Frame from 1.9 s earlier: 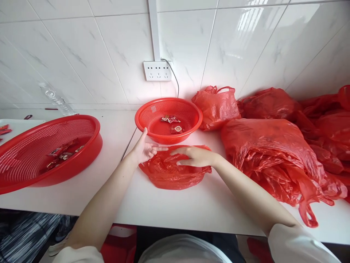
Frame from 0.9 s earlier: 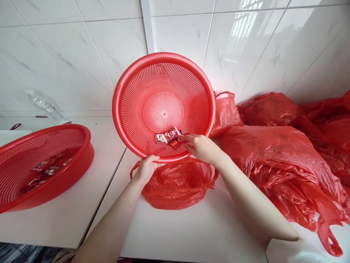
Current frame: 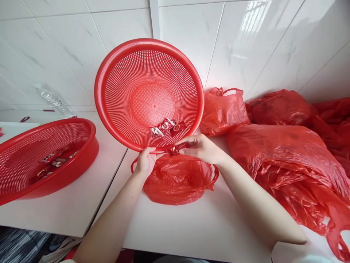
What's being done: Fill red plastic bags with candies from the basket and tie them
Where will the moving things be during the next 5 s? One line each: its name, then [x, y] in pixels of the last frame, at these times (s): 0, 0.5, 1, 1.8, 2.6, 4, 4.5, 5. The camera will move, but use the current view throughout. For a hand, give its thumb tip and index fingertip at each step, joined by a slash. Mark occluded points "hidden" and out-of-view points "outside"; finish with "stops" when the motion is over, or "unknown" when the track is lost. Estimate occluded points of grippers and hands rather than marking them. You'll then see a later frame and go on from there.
red plastic colander basket: [150, 97] [168, 98] [178, 98] [164, 99] [174, 99] [169, 103] [182, 104] [182, 104]
red and gold wrapped candy: [174, 150] [172, 178] [172, 178] [172, 178] [172, 178] [172, 178] [172, 178] hidden
red candy packet with round logo: [177, 128] hidden hidden [177, 150] [172, 185] stops
red candy packet with white print: hidden hidden hidden hidden [178, 141] [193, 170] stops
gold and red candy packet: hidden hidden hidden hidden hidden [174, 139] [183, 150] [185, 176]
left hand: [156, 147]/[159, 141] [163, 152]/[164, 150] [167, 155]/[169, 152] [160, 151]/[163, 148] [164, 153]/[167, 152] [162, 151]/[163, 153] [165, 154]/[165, 156] [167, 155]/[169, 157]
right hand: [181, 155]/[173, 148] [183, 145]/[183, 133] [177, 149]/[176, 138] [178, 148]/[173, 153] [176, 149]/[172, 140] unknown

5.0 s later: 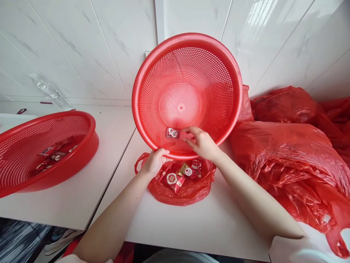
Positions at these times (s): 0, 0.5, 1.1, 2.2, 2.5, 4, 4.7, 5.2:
red plastic colander basket: [186, 98] [184, 99] [174, 99] [233, 26] [249, 21] outside [4, 166] outside
red plastic colander basket: [44, 152] [44, 152] [44, 152] outside [14, 159] hidden [161, 118] [161, 118]
dark red and white candy packet: [173, 133] [183, 148] [184, 148] [178, 169] stops
left hand: [170, 151]/[171, 153] [168, 149]/[174, 144] [163, 146]/[169, 146] [107, 137]/[96, 128] [90, 149]/[83, 142] unknown
right hand: [186, 139]/[180, 132] [181, 154]/[173, 146] [184, 143]/[175, 143] [234, 115]/[249, 102] [246, 111]/[262, 99] [109, 191]/[117, 173] [66, 183]/[82, 140] [195, 163]/[198, 151]

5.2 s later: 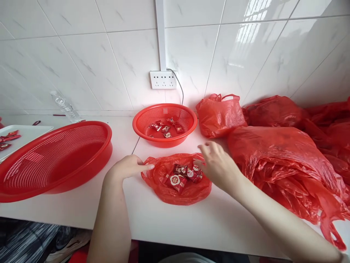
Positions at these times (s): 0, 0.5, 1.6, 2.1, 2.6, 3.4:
red plastic bag: [177, 179] [187, 150] [185, 168] [185, 154] [183, 155] [190, 150]
left hand: [150, 166]/[138, 172] [132, 109]/[137, 107] [187, 121]/[190, 138] [184, 140]/[187, 137] [176, 126]/[177, 133] [166, 123]/[162, 129]
right hand: [195, 162]/[198, 152] [251, 107]/[249, 101] [195, 127]/[188, 116] [203, 146]/[192, 140] [191, 121]/[182, 112] [222, 96]/[213, 124]

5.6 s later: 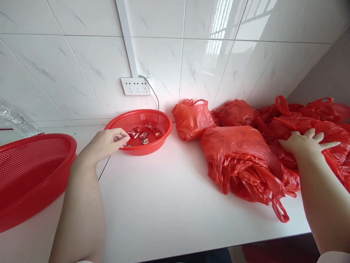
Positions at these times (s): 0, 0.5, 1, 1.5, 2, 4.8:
small red bag with ribbon: hidden hidden hidden [175, 151] [160, 169] [205, 116]
left hand: [130, 140]/[129, 141] [127, 140]/[126, 142] [117, 138]/[117, 143] [154, 140]/[154, 127] [153, 132]/[161, 132] [147, 186]/[142, 180]

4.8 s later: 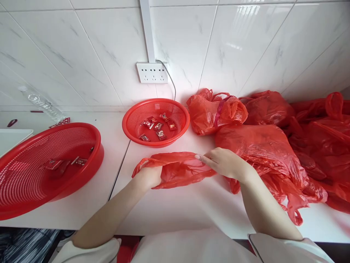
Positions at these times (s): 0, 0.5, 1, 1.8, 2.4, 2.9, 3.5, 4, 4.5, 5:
red plastic colander basket: [156, 122] [156, 122] [156, 122] [158, 122] [159, 121] [155, 124] [162, 121] [161, 120] [167, 118] [162, 116]
red plastic bag: [176, 169] [174, 175] [169, 173] stops
dark candy packet with white lettering: hidden hidden hidden hidden hidden hidden hidden [175, 157] [178, 170] [178, 170]
left hand: [165, 178]/[161, 173] [170, 185]/[171, 176] [164, 174]/[168, 160] [161, 158]/[162, 143] [149, 148]/[140, 143] [149, 150]/[150, 147] [152, 152]/[152, 147] [152, 151]/[151, 146] [154, 154]/[152, 146] [152, 152]/[150, 143]
right hand: [198, 159]/[212, 169] [180, 183]/[170, 173] [180, 169]/[171, 163] unknown

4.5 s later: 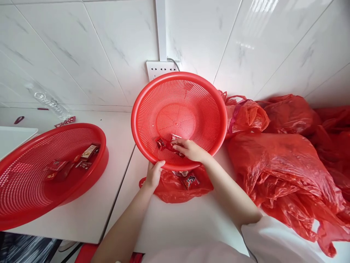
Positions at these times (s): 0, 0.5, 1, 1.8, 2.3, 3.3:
red and gold wrapped candy: [178, 148] [181, 151] [174, 191] stops
red and white wrapped candy: hidden hidden [179, 150] [179, 161] [179, 175] [179, 175]
red candy packet with white edge: [176, 140] [176, 140] [176, 140] [176, 140] [176, 140] [173, 148]
right hand: [174, 146]/[170, 145] [182, 143]/[176, 143] [178, 149]/[177, 151] [180, 154]/[175, 161] [179, 155]/[179, 147] [174, 155]/[170, 158]

